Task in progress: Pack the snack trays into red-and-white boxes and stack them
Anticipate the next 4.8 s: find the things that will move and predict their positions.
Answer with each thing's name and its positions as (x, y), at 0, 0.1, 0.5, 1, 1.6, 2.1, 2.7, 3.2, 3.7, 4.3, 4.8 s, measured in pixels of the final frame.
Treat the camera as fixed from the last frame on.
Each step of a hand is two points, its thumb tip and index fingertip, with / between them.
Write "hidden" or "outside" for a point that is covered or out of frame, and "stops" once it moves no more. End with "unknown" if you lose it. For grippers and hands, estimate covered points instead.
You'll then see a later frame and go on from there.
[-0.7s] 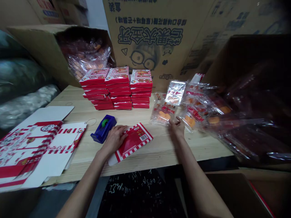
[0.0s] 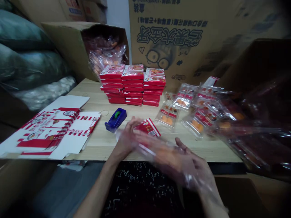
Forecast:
red-and-white snack box: (146, 130) (140, 134) (135, 137) (142, 144) (143, 148) (137, 160) (129, 191) (140, 195) (142, 188) (142, 189) (139, 188)
snack tray in clear wrapper: (161, 156) (152, 166) (68, 155) (107, 164) (118, 155) (116, 158) (129, 164) (149, 178) (145, 174) (144, 181) (143, 177)
left hand: (145, 140)/(142, 123) (134, 153)/(135, 146) (71, 166)/(61, 161) (99, 170)/(101, 166) (116, 157)/(118, 152) (109, 149)/(113, 145) (128, 162)/(130, 167) (148, 175)/(152, 185) (129, 163)/(141, 165) (139, 174)/(137, 172) (133, 172)/(137, 168)
right hand: (184, 148)/(173, 139) (173, 153)/(163, 145) (140, 151)/(131, 127) (142, 157)/(131, 131) (142, 163)/(130, 137) (133, 172)/(129, 144) (126, 195)/(145, 154) (158, 166)/(150, 160) (159, 166)/(155, 159) (153, 173)/(152, 166) (153, 172)/(151, 163)

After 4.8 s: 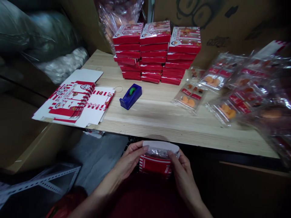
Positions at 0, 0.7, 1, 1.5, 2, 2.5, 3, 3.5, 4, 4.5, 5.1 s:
snack tray in clear wrapper: (158, 153) (156, 149) (156, 150) (156, 149) (157, 150) (154, 148) hidden hidden hidden hidden hidden
right hand: (170, 150)/(166, 142) (171, 149)/(167, 145) (171, 151)/(169, 145) (166, 148)/(163, 142) (166, 150)/(164, 144) (162, 150)/(161, 145) (169, 149)/(164, 144) (168, 147)/(164, 143) (168, 149)/(166, 144) (170, 148)/(167, 143) (170, 150)/(164, 146)

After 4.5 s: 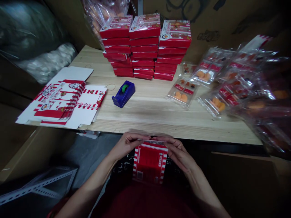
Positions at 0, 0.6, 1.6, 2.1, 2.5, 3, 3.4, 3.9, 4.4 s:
left hand: (145, 142)/(150, 138) (141, 142)/(148, 139) (143, 147)/(151, 143) (141, 159)/(153, 149) (140, 152)/(151, 146) (142, 145)/(151, 139) (144, 144)/(153, 139) (145, 143)/(153, 138) (151, 142)/(154, 141)
right hand: (164, 144)/(161, 139) (164, 146)/(158, 142) (156, 147)/(150, 143) (159, 164)/(151, 146) (160, 157)/(151, 141) (158, 150)/(155, 140) (164, 146)/(158, 140) (163, 149)/(161, 142) (164, 149)/(159, 141)

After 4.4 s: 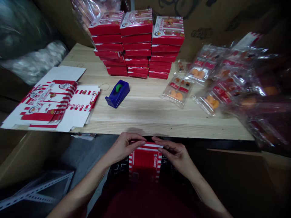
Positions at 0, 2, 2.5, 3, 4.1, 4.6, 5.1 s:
red-and-white snack box: (145, 162) (162, 115) (155, 111) (158, 111) (175, 9) (167, 20) (167, 20)
red-and-white snack box: (49, 103) (49, 103) (49, 103) (49, 103) (49, 103) (53, 102) (98, 96)
left hand: (146, 143)/(149, 142) (113, 94)/(111, 97) (106, 103)/(106, 107) (158, 103)/(133, 83) (69, 109)/(54, 104) (57, 111)/(57, 110) (64, 123)/(78, 117)
right hand: (158, 149)/(154, 142) (174, 115)/(171, 106) (166, 111)/(159, 103) (163, 114)/(169, 96) (186, 24)/(179, 17) (165, 48)/(165, 35) (144, 118)/(142, 108)

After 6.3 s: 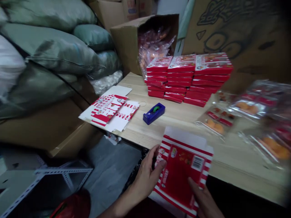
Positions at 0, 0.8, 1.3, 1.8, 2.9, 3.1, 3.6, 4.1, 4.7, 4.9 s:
red-and-white snack box: (182, 173) (186, 181) (185, 181) (186, 175) (180, 174) (177, 174) (177, 179) (180, 176) (175, 178) (176, 178)
left hand: (166, 162)/(162, 146) (175, 164)/(176, 156) (178, 162)/(180, 152) (174, 153)/(175, 145) (175, 179)/(173, 161) (167, 169)/(164, 151) (165, 149)/(166, 147) (166, 146)/(167, 144) (166, 147)/(166, 151) (167, 146)/(163, 136)
right hand: (185, 178)/(178, 168) (201, 197)/(191, 170) (192, 176)/(190, 166) (182, 170)/(184, 162) (185, 185)/(185, 176) (183, 186)/(181, 177) (196, 182)/(197, 167) (198, 162)/(198, 154) (193, 159)/(194, 163) (196, 160)/(197, 148)

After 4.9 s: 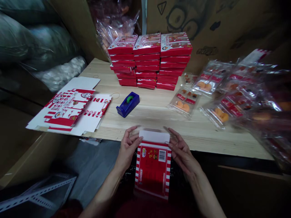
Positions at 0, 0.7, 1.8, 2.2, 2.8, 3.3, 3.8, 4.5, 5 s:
red-and-white snack box: (153, 166) (153, 170) (154, 170) (155, 172) (155, 172) (155, 174) (155, 171) (158, 172) (166, 148)
left hand: (142, 138)/(139, 127) (143, 145)/(149, 142) (149, 143)/(154, 141) (144, 154)/(156, 142) (146, 154)/(154, 145) (148, 158)/(157, 147) (138, 145)/(145, 140) (124, 104)/(123, 107) (119, 112)/(119, 115)
right hand: (169, 143)/(169, 131) (167, 148)/(164, 146) (162, 145)/(157, 142) (168, 154)/(161, 148) (166, 153)/(160, 149) (166, 153)/(158, 149) (166, 157)/(161, 153) (168, 155)/(165, 152) (193, 136)/(192, 131)

